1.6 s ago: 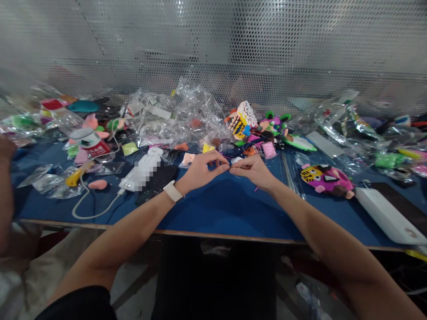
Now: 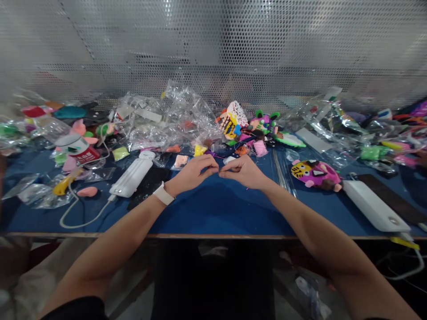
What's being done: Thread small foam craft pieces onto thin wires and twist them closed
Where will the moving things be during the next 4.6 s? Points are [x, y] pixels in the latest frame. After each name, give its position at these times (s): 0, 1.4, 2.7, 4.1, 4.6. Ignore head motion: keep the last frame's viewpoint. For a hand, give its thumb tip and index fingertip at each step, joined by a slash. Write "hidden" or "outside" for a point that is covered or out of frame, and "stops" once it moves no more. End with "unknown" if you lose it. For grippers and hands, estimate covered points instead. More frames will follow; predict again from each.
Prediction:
thin wire loop: [219, 176] [220, 166] [220, 162] [221, 165] [219, 166]
left hand: [219, 169]/[217, 172] [224, 168]/[222, 171] [220, 158]/[214, 167] [221, 162]/[220, 169] [218, 164]/[216, 171]
right hand: [218, 175]/[219, 176] [220, 162]/[221, 165] [224, 157]/[231, 167] [222, 161]/[223, 164] [221, 162]/[221, 165]

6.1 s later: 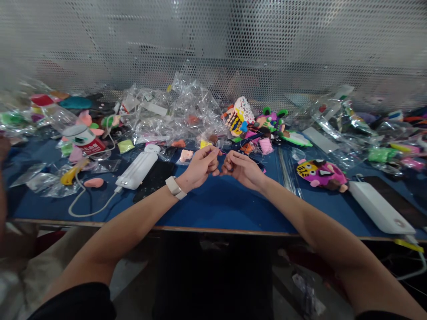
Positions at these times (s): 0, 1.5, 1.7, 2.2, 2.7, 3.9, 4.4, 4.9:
thin wire loop: [223, 157] [229, 162] [231, 164] [229, 168] [231, 174] hidden hidden [231, 181]
dark blue cutting pliers: [250, 140] [250, 140] [250, 140] [250, 140] [250, 140] [250, 140] [260, 131] [241, 108]
left hand: [221, 148]/[216, 156] [233, 181]/[223, 178] [235, 179]/[227, 178] [234, 180]/[232, 183] [236, 187]/[231, 188] [235, 191]/[234, 191] [233, 191]/[233, 192] [216, 147]/[209, 138]
right hand: [229, 155]/[232, 163] [233, 151]/[232, 161] [231, 153]/[230, 162] [227, 157]/[226, 166] [235, 152]/[236, 159] [251, 156]/[251, 151] [265, 137]/[267, 137] [259, 122]/[248, 136]

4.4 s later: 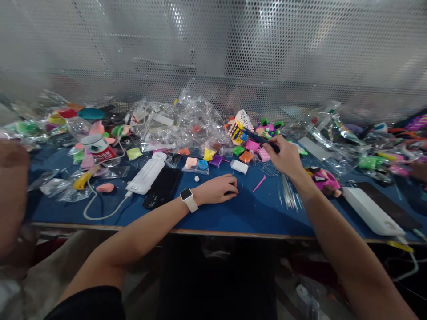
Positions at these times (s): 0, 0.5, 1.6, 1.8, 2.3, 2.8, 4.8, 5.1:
thin wire loop: hidden [234, 186] [234, 186] [234, 186] [234, 186] [234, 186] [242, 186] [244, 181]
dark blue cutting pliers: [261, 140] [244, 121] hidden hidden hidden hidden hidden hidden
straight thin silver wire: hidden hidden hidden hidden hidden hidden [285, 168] [291, 145]
left hand: [237, 195]/[237, 196] [222, 154]/[215, 146] [139, 166]/[147, 160] [146, 164]/[152, 155] [227, 163]/[227, 164] [233, 176]/[233, 179] [238, 176]/[239, 178] [237, 172]/[237, 173]
right hand: [265, 146]/[266, 145] [259, 133]/[250, 145] [220, 188]/[216, 184] [220, 187]/[217, 184] [266, 162]/[266, 161] [275, 167]/[283, 169] [289, 154]/[287, 160] [296, 128]/[293, 131]

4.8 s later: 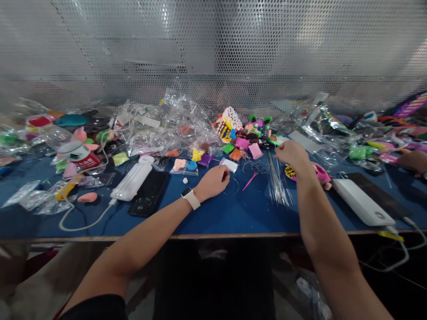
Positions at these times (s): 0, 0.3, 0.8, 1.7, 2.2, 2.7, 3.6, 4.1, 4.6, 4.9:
thin wire loop: [231, 186] [232, 181] [220, 173] [220, 177] stops
straight thin silver wire: [276, 164] [277, 141] [234, 162] [236, 155] [246, 143] [223, 164] [211, 168] [183, 178] [210, 171] [217, 166]
left hand: [227, 176]/[228, 179] [226, 172]/[226, 173] [216, 164]/[215, 167] [220, 167]/[220, 167] [218, 172]/[220, 173] [218, 171]/[221, 172] [219, 166]/[221, 168] [219, 166]/[221, 167] [219, 171]/[217, 177] [222, 167]/[221, 168]
right hand: [278, 150]/[277, 156] [280, 124]/[278, 127] [226, 162]/[224, 165] [221, 162]/[222, 163] [221, 163]/[221, 165] [221, 165]/[222, 163] [220, 169]/[220, 161] [220, 164]/[221, 163] [219, 169]/[217, 171] [219, 165]/[220, 167]

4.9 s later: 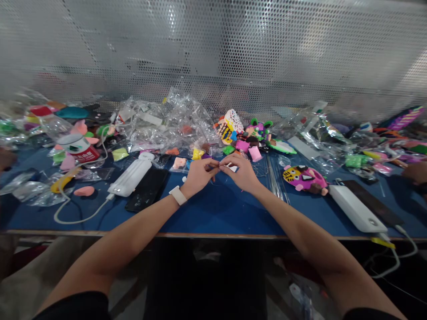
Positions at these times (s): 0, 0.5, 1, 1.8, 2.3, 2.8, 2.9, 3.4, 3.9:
straight thin silver wire: [217, 166] [217, 166] [217, 165] [217, 166] [216, 166] [211, 176] [202, 194] [197, 200] [181, 184]

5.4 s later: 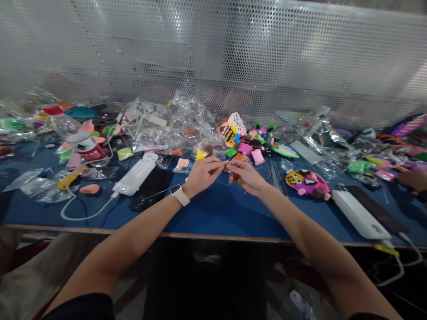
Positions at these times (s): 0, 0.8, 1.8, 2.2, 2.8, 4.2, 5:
straight thin silver wire: [181, 183] [185, 172] [185, 168] [187, 163] [189, 163] [191, 163] [193, 165]

